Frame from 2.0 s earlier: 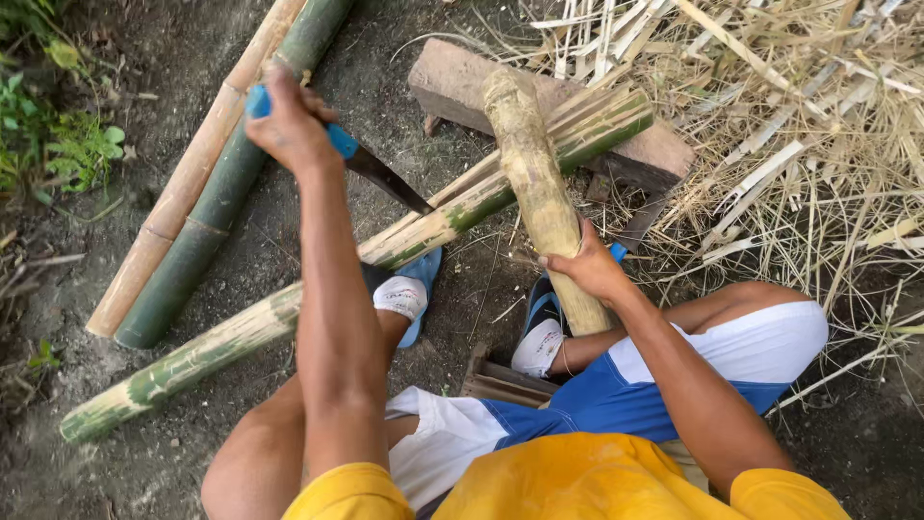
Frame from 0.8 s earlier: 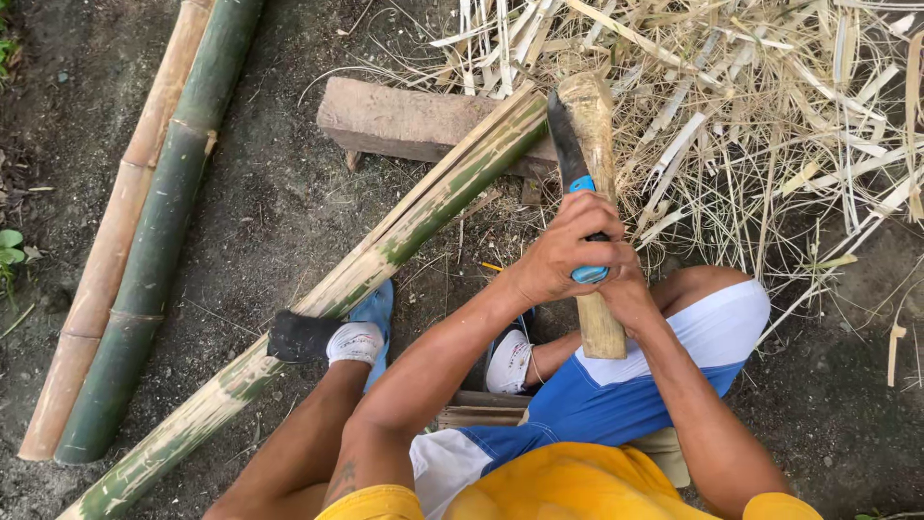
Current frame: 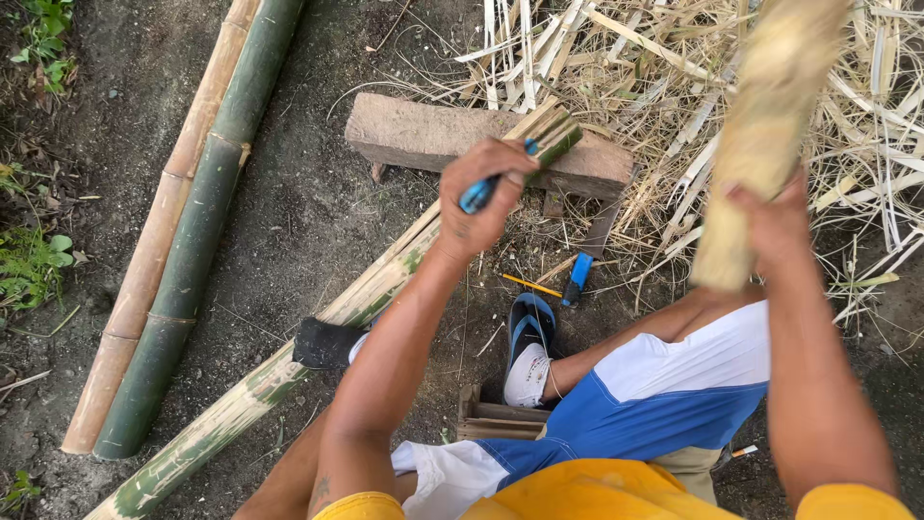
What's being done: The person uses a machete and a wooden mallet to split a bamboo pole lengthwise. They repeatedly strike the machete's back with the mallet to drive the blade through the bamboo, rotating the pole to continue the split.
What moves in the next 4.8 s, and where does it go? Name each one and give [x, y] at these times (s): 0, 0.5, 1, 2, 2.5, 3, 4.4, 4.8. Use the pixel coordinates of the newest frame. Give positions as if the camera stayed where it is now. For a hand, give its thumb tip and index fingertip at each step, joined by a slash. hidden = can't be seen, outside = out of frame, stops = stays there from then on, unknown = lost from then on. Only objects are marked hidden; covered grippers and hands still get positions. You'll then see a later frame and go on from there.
machete with blue handle: [525, 150] [480, 119] [386, 195] [325, 219] [318, 206] [536, 164] [507, 147] [483, 128]
wooden mallet club: [765, 137] [569, 189] [463, 251] [416, 281] [523, 214] [600, 215] [713, 100] [628, 130]
partly peeled, split bamboo pole: [344, 315] [344, 315] [316, 324] [292, 336] [259, 363] [277, 369] stops
left hand: [525, 171]/[537, 169] [508, 61]/[518, 43] [384, 133]/[383, 150] [310, 133]/[314, 155] [279, 99]/[290, 132] [587, 192]/[597, 186] [557, 128]/[563, 120] [509, 88]/[510, 85]
right hand: [725, 185]/[766, 146] [569, 226]/[589, 164] [487, 267]/[496, 218] [427, 316]/[435, 273] [526, 270]/[543, 232] [589, 262]/[607, 236] [678, 137]/[720, 104] [625, 194]/[653, 147]

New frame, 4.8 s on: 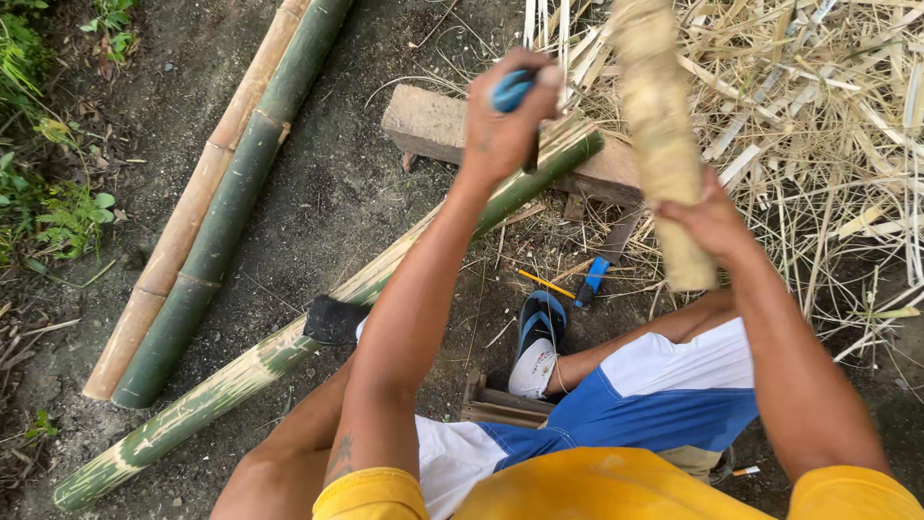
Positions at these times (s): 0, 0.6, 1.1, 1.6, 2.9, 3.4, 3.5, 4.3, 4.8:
machete with blue handle: [525, 123] [429, 179] [343, 189] [343, 201] [656, 198] [647, 184] [607, 190] [526, 127] [469, 122]
wooden mallet club: [664, 144] [493, 245] [677, 134] [449, 256] [630, 235] [656, 221] [710, 185] [757, 120] [490, 226]
partly peeled, split bamboo pole: [341, 303] [319, 303] [339, 297] [335, 297] [395, 268] [395, 268] [395, 268] [395, 268] [354, 276]
left hand: [557, 86]/[557, 83] [464, 123]/[461, 132] [257, 139]/[272, 156] [298, 127]/[308, 150] [678, 304]/[703, 277] [675, 261]/[691, 244] [635, 191]/[645, 178] [572, 115]/[578, 108] [505, 107]/[497, 120]
right hand: [654, 206]/[686, 164] [496, 283]/[507, 241] [652, 167]/[664, 142] [460, 305]/[473, 265] [618, 285]/[624, 266] [640, 271]/[650, 252] [683, 249]/[710, 225] [719, 151]/[765, 116] [501, 276]/[513, 230]

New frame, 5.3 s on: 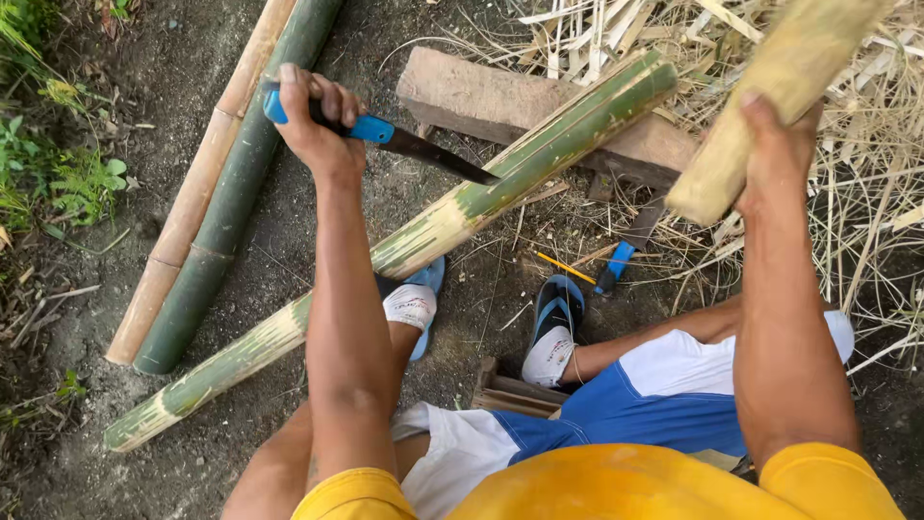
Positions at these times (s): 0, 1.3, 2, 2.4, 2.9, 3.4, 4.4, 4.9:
machete with blue handle: [390, 137] [343, 158] [685, 128] [726, 164] [725, 166] [682, 144] [611, 168] [435, 113]
wooden mallet club: [772, 94] [492, 218] [676, 210] [669, 214] [672, 214] [899, 123] [540, 203] [633, 111]
partly peeled, split bamboo pole: [396, 253] [377, 250] [415, 249] [415, 249] [415, 249] [415, 249] [410, 249] [400, 260]
left hand: [287, 70]/[310, 92] [293, 57]/[310, 89] [738, 190]/[767, 170] [755, 267]/[785, 254] [744, 281]/[776, 258] [689, 207]/[712, 199] [634, 173]/[643, 155] [384, 31]/[389, 58]
right hand: [702, 125]/[745, 95] [498, 275]/[512, 234] [652, 256]/[675, 231] [651, 271]/[648, 265] [649, 269]/[655, 256] [839, 137]/[904, 111] [550, 251]/[561, 196] [625, 191]/[654, 147]

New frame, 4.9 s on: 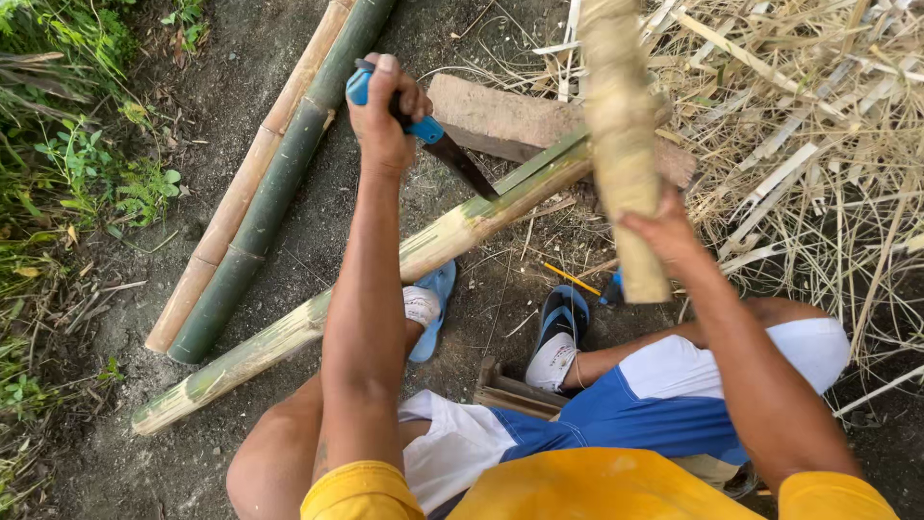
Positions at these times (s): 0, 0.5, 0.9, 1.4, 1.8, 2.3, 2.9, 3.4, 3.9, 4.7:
machete with blue handle: [436, 139] [408, 157] [358, 180] [370, 189] [429, 114] [685, 147] [701, 177] [692, 178] [683, 166] [561, 108]
wooden mallet club: [627, 144] [506, 216] [605, 148] [471, 250] [596, 216] [679, 240] [671, 238] [680, 232] [688, 138] [588, 197]
partly peeled, split bamboo pole: [397, 270] [376, 270] [361, 280] [371, 269] [362, 272] [392, 257] [392, 257] [392, 257] [392, 257] [383, 261]
left hand: [392, 67]/[397, 90] [358, 93]/[362, 111] [308, 116]/[316, 132] [346, 91]/[355, 114] [457, 88]/[452, 105] [731, 221]/[762, 201] [728, 281]/[764, 252] [716, 283]/[743, 259] [712, 221]/[731, 203] [595, 109]/[604, 99]
right hand: [618, 218]/[649, 178] [533, 241]/[558, 209] [587, 212]/[606, 185] [478, 296]/[495, 258] [588, 275]/[611, 240] [653, 279]/[677, 255] [648, 289]/[654, 275] [664, 284]/[676, 265] [703, 198]/[731, 162] [591, 246]/[617, 198]

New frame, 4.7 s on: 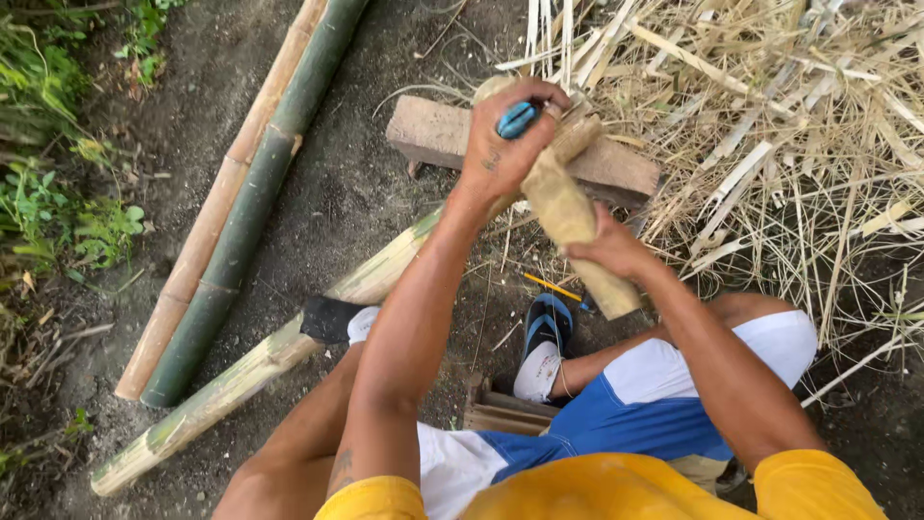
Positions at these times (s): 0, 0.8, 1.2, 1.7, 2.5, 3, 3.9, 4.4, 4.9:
machete with blue handle: [517, 120] [430, 139] [328, 198] [329, 195] [540, 161] [630, 186] [537, 154] [549, 144] [553, 113]
wooden mallet club: [559, 199] [482, 242] [704, 114] [460, 247] [646, 210] [636, 227] [820, 113] [690, 125] [549, 200]
partly peeled, split bamboo pole: [354, 289] [329, 288] [357, 296] [342, 297] stops
left hand: [551, 119]/[558, 108] [461, 116]/[455, 135] [237, 156]/[256, 176] [270, 120]/[280, 142] [585, 154]/[592, 146] [658, 289]/[680, 262] [590, 138]/[598, 130] [590, 130]/[600, 126] [579, 122]/[592, 110]
right hand: [566, 248]/[587, 197] [488, 274]/[502, 230] [662, 165]/[681, 133] [477, 295]/[489, 246] [623, 270]/[653, 243] [617, 280]/[635, 253] [764, 154]/[799, 134] [677, 184]/[720, 129] [557, 249]/[568, 196]

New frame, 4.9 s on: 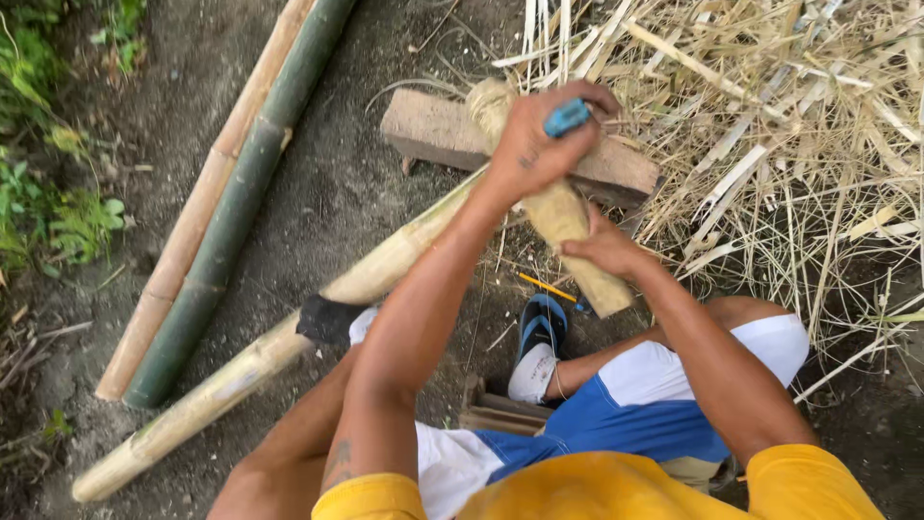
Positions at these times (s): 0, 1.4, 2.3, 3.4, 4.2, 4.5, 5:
machete with blue handle: [566, 118] [338, 229] [608, 179] [600, 197] [561, 118] [495, 142] [478, 135]
wooden mallet club: [554, 205] [419, 276] [627, 248] [627, 240] [588, 174] [696, 119] [548, 232]
partly peeled, split bamboo pole: [344, 295] [297, 334] [342, 299] [342, 299] [342, 299] [342, 297] [336, 304]
left hand: [592, 128]/[605, 116] [327, 159]/[330, 175] [650, 247]/[669, 224] [631, 270]/[645, 256] [590, 119]/[606, 113] [501, 127]/[511, 126] [503, 133]/[510, 114]
right hand: [562, 254]/[572, 202] [431, 316]/[442, 270] [610, 285]/[634, 253] [610, 289]/[633, 254] [591, 233]/[624, 168] [676, 170]/[702, 137] [545, 254]/[558, 212]

